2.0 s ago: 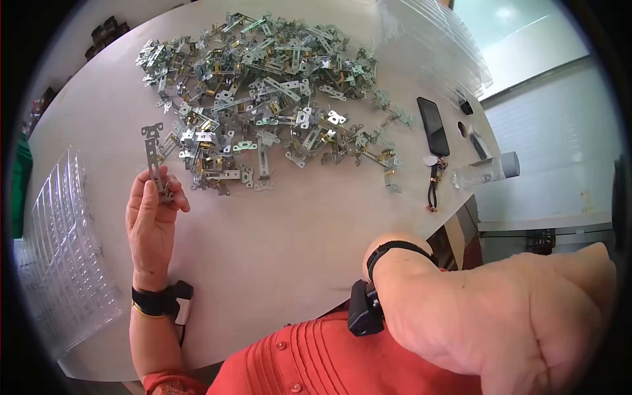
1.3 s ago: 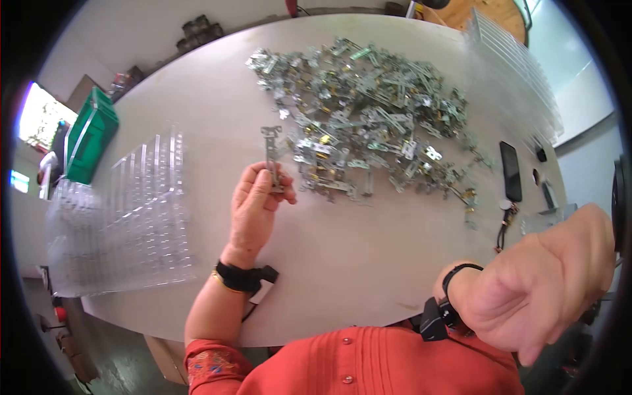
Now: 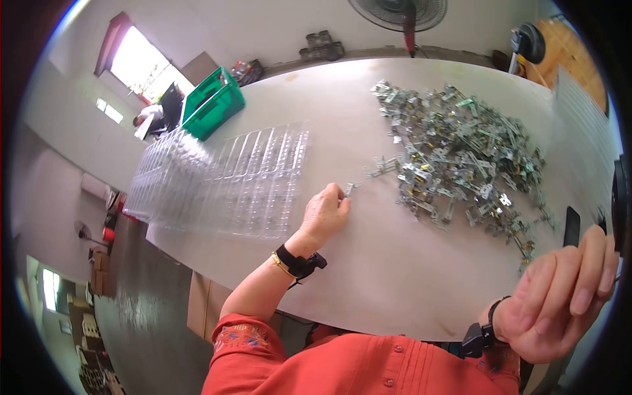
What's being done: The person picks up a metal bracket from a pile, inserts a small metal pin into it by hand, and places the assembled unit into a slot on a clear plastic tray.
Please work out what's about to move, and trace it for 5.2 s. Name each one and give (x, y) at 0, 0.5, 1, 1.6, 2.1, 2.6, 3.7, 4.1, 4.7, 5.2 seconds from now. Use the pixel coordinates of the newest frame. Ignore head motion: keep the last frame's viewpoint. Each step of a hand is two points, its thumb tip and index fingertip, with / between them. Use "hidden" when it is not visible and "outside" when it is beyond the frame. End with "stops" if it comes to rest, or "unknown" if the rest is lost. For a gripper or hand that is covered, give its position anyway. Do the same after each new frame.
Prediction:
slotted metal bracket: (349, 192) (250, 179) (189, 174) (202, 159) (206, 160) hidden hidden hidden hidden hidden
slotted metal bracket: (381, 168) (381, 168) (381, 168) (381, 168) (381, 168) (381, 168) (381, 168) (384, 166) (374, 170) (369, 182)
thin metal pin: hidden hidden (538, 213) hidden hidden hidden (600, 296) hidden (603, 284) (603, 284)
left hand: (346, 199)/(337, 199) (246, 169)/(243, 169) (188, 171)/(186, 172) (198, 164)/(199, 165) (203, 164)/(204, 164) (203, 166)/(202, 165) (377, 167)/(370, 154) (375, 173)/(369, 157) (373, 157)/(369, 163) (349, 179)/(353, 191)
right hand: (598, 286)/(588, 294) (581, 256)/(577, 265) (519, 225)/(512, 235) (464, 176)/(457, 194) (452, 169)/(448, 186) unknown

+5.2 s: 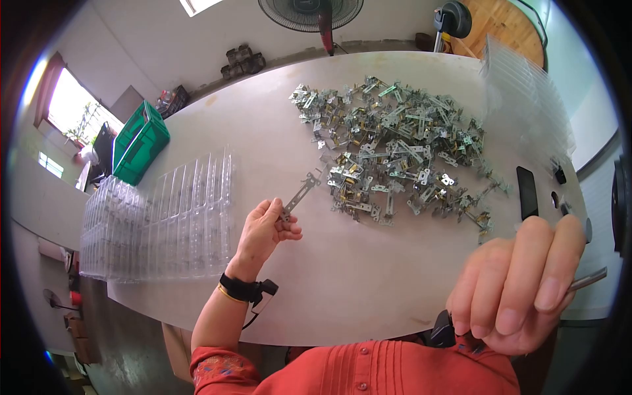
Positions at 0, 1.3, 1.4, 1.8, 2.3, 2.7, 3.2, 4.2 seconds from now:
slotted metal bracket: (298, 197) (311, 216) (309, 216) (308, 206) (313, 207) (320, 208) (327, 215) (316, 213)
thin metal pin: (585, 281) (320, 167) (313, 171) (313, 188) (315, 195) (318, 200) (325, 210) (331, 204)
left hand: (277, 198)/(284, 209) (303, 199)/(312, 209) (300, 200)/(311, 209) (297, 197)/(309, 207) (300, 200)/(311, 209) (307, 208)/(313, 215) (319, 218)/(320, 221) (304, 205)/(313, 214)
right hand: (559, 292)/(545, 291) (324, 176)/(327, 169) (320, 179)/(323, 171) (323, 194)/(321, 185) (325, 201)/(324, 195) (327, 204)/(327, 196) (331, 212)/(333, 208) (338, 209)/(339, 205)

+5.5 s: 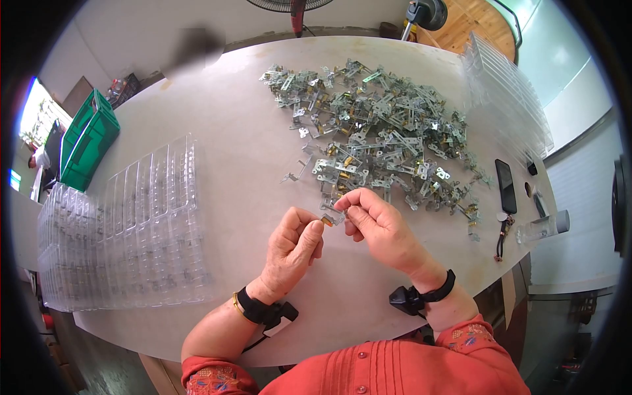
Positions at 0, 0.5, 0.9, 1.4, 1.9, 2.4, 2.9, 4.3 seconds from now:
slotted metal bracket: (326, 220) (340, 234) (329, 227) (315, 237) (316, 211) (312, 221) stops
thin metal pin: (336, 208) (340, 216) (345, 223) (341, 219) (337, 215) (334, 212) (331, 215) (350, 200)
left hand: (317, 222)/(320, 227) (331, 236)/(329, 238) (319, 223)/(321, 231) (305, 214)/(324, 226) (306, 217)/(319, 190) (305, 214)/(323, 222) (310, 214)/(322, 225) (313, 217)/(324, 229)
right hand: (350, 208)/(342, 208) (344, 217)/(342, 223) (351, 227)/(355, 222) (348, 230)/(348, 225) (355, 200)/(345, 204) (342, 219)/(342, 218) (340, 222)/(342, 222) (357, 204)/(355, 205)

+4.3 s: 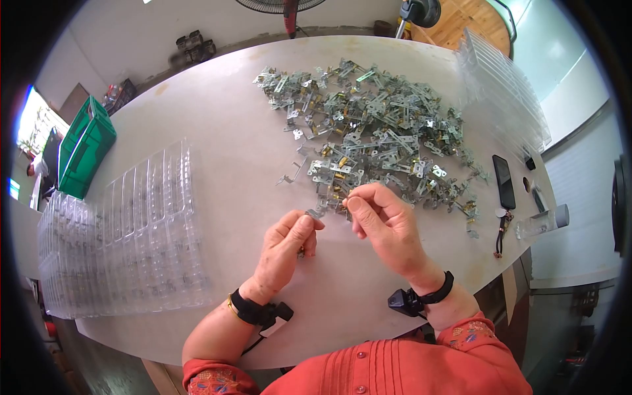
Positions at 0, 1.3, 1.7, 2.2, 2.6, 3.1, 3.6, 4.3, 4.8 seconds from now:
slotted metal bracket: (310, 221) (322, 233) (326, 243) (319, 234) (335, 226) (318, 209) (322, 211) (320, 211) (339, 225)
thin metal pin: (345, 201) (330, 215) (334, 204) (333, 209) (347, 192) (331, 209) (328, 220) (341, 205) (347, 187)
left hand: (308, 219)/(320, 231) (328, 238)/(324, 234) (335, 247)/(328, 240) (327, 234)/(323, 224) (319, 227)/(340, 235) (305, 219)/(319, 216) (314, 222)/(316, 214) (311, 221)/(316, 221) (326, 233)/(336, 239)
right hand: (352, 205)/(350, 206) (344, 210)/(334, 215) (341, 212)/(336, 209) (339, 214)/(334, 214) (354, 199)/(348, 199) (347, 214)/(342, 210) (338, 225)/(338, 219) (346, 211)/(345, 210) (355, 198)/(348, 197)

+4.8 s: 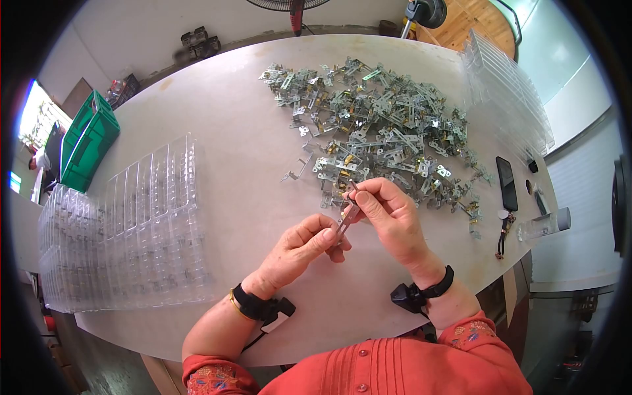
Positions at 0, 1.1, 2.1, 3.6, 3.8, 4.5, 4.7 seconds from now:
slotted metal bracket: (345, 222) (325, 211) (101, 282) hidden hidden hidden hidden
thin metal pin: (354, 185) hidden (317, 238) stops
left hand: (332, 230)/(341, 236) (318, 216)/(311, 211) (92, 270)/(92, 272) (108, 248)/(109, 265) (204, 265)/(181, 299) outside/(409, 386) outside/(381, 376)
right hand: (361, 195)/(354, 194) (342, 215)/(340, 221) (324, 240)/(325, 245) stops

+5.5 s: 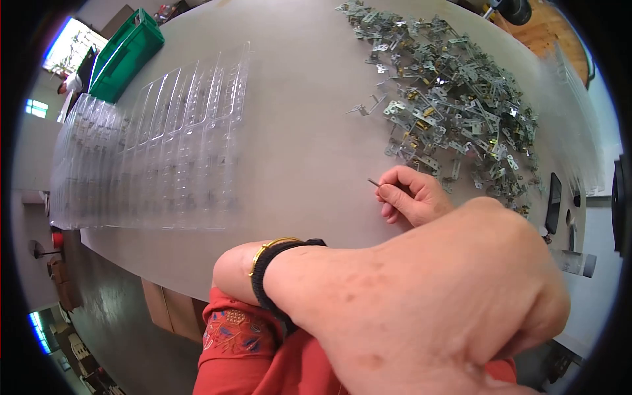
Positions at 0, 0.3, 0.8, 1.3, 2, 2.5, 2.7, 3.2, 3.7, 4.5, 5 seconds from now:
slotted metal bracket: (368, 106) (368, 106) (368, 106) (368, 106) (368, 106) (368, 106) (368, 106) (368, 106) (364, 110) (358, 117) (360, 119)

